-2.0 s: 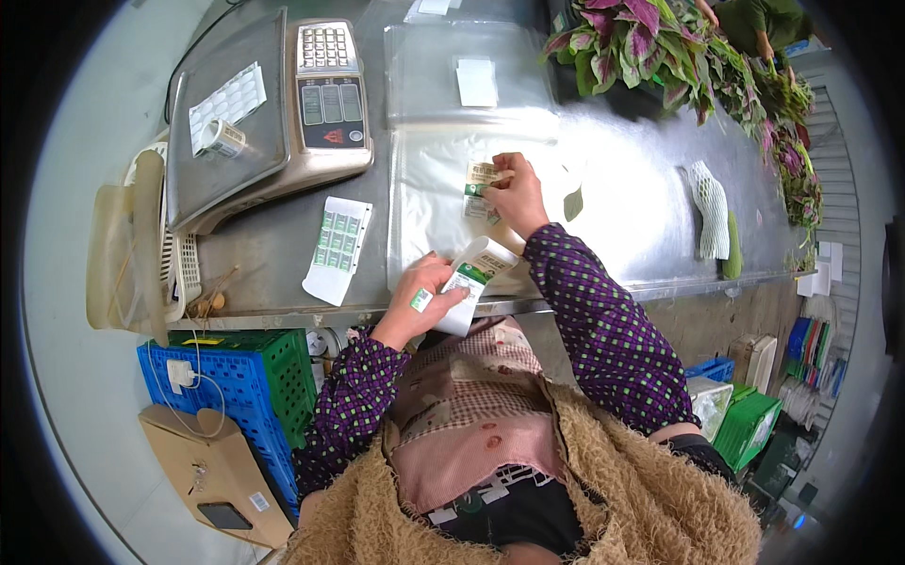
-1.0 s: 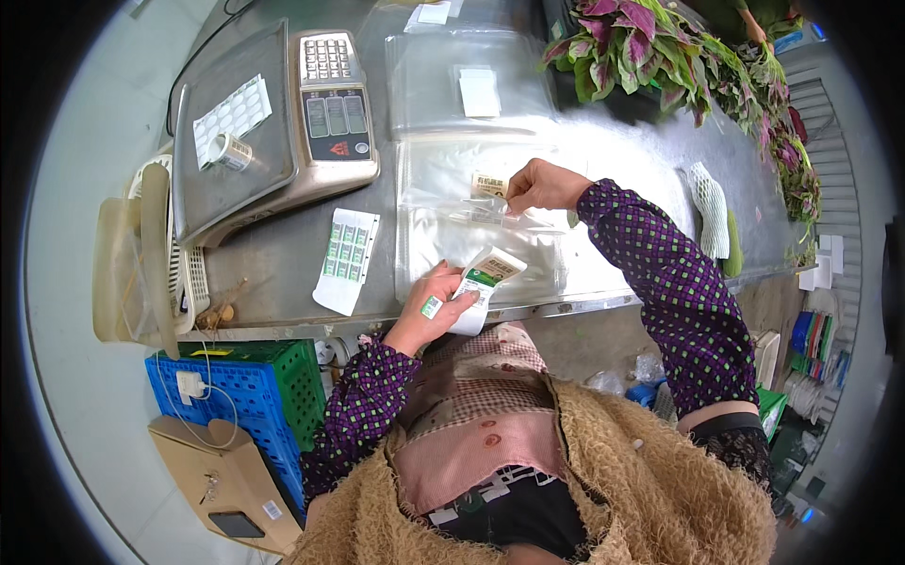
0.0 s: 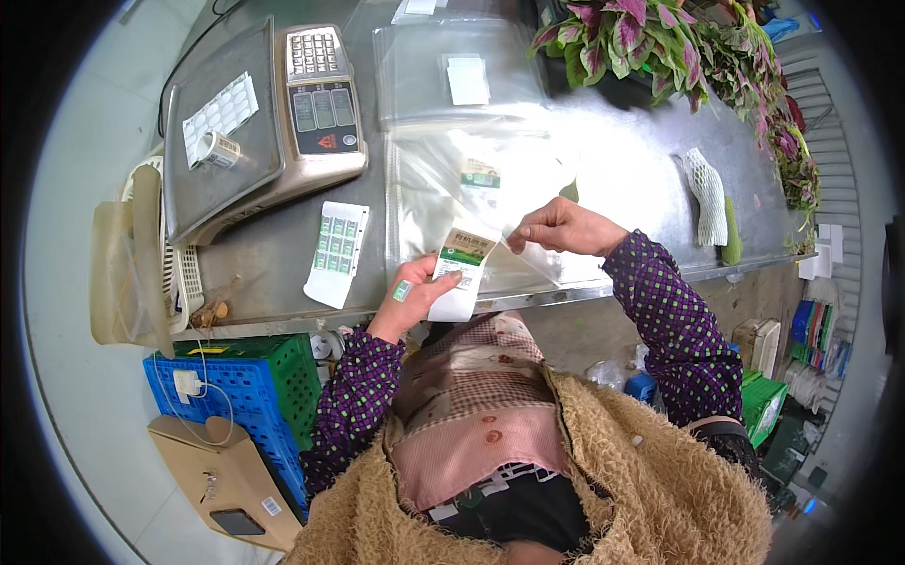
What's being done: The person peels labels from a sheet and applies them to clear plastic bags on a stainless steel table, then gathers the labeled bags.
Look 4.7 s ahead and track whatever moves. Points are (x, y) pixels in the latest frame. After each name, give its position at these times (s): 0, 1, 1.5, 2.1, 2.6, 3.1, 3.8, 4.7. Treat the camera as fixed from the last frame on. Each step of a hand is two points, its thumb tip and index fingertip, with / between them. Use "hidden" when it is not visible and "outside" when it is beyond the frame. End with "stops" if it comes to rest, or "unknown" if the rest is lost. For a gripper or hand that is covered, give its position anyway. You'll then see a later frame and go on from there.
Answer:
white label backing strip: (460, 278) (510, 283) (472, 269) (475, 276) (476, 284) (483, 301) (540, 380) (478, 296)
green and white product label: (479, 178) (482, 176) (468, 77) stops
green and white product label: (461, 258) (469, 247) (473, 240) (472, 242) (476, 248) (502, 211) (490, 178) (485, 188)
clear plastic bag: (474, 206) (472, 204) (460, 68) stops
left hand: (460, 278)/(467, 271) (474, 289)/(473, 286) (470, 263)/(475, 259) (467, 262)/(468, 260) (478, 261)/(467, 269) (492, 281)/(488, 252) (477, 377)/(476, 366) (454, 292)/(458, 278)
right hand: (517, 242)/(519, 249) (501, 192)/(511, 214) (493, 211)/(495, 207) (496, 220)/(495, 211) (494, 234)/(493, 229) (535, 174)/(531, 168) (508, 154)/(508, 145) (523, 192)/(543, 158)

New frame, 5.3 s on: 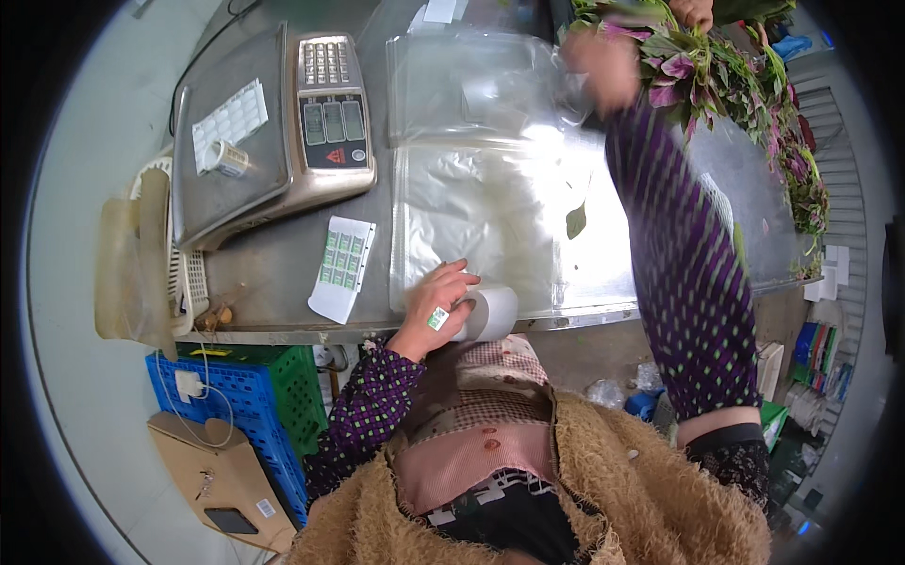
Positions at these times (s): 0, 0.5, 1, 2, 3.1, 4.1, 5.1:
white label backing strip: (489, 312) (482, 311) (494, 360) hidden hidden hidden hidden
green and white product label: (484, 99) (474, 97) (474, 97) (474, 97) (474, 97) (474, 97) (413, 102)
clear plastic bag: (488, 93) (458, 85) (458, 85) (458, 85) (458, 85) (458, 85) (417, 97)
bound stack of clear plastic bags: (474, 188) (474, 188) (474, 188) (474, 188) (474, 188) (474, 188) (429, 163)
bundle of unlabeled clear plastic bags: hidden hidden hidden (442, 418) (319, 334) (605, 253) (574, 243)
left hand: (467, 308)/(469, 300) (460, 304)/(469, 297) (481, 371)/(473, 333) (418, 471)/(415, 460) (285, 409)/(296, 400) (440, 161)/(410, 151) (363, 150)/(359, 139)
right hand: (554, 60)/(558, 63) (468, 173)/(464, 151) (608, 357)/(600, 365) (558, 377)/(547, 351) (423, 126)/(410, 117) (649, 271)/(647, 265) (616, 268)/(614, 267)

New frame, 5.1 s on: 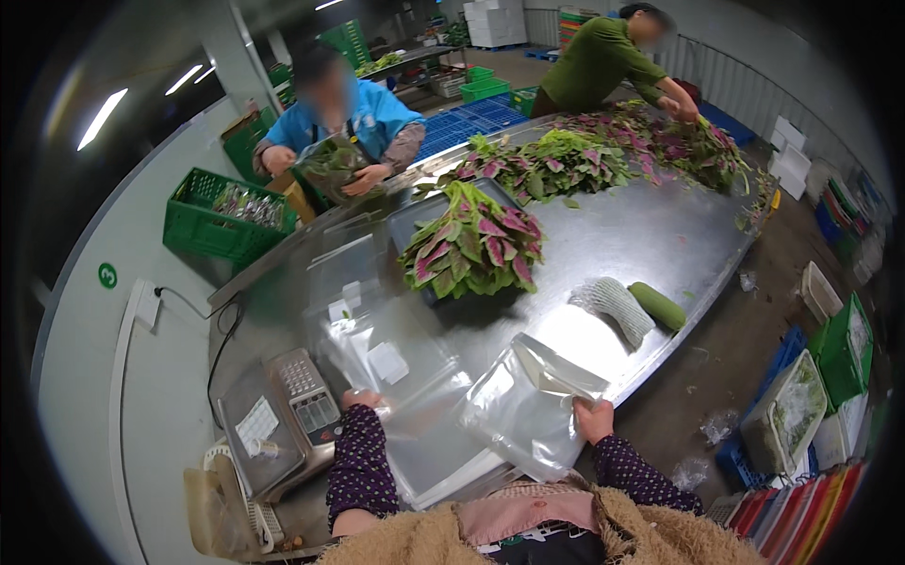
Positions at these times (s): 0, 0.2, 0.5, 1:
green and white product label: (387, 363) (419, 350) (426, 356) (359, 292)
clear plastic bag: (392, 356) (425, 339) (430, 346) (359, 278)
bound stack of clear plastic bags: (417, 400) (445, 386) (447, 390) (354, 327)
bundle of unlabeled clear plastic bags: (532, 405) (558, 398) stops
left hand: (374, 405)/(369, 398) (404, 377)/(398, 372) (413, 388)/(409, 388) (324, 316)/(319, 314)
right hand: (575, 402)/(577, 401) (601, 396)/(601, 394) stops

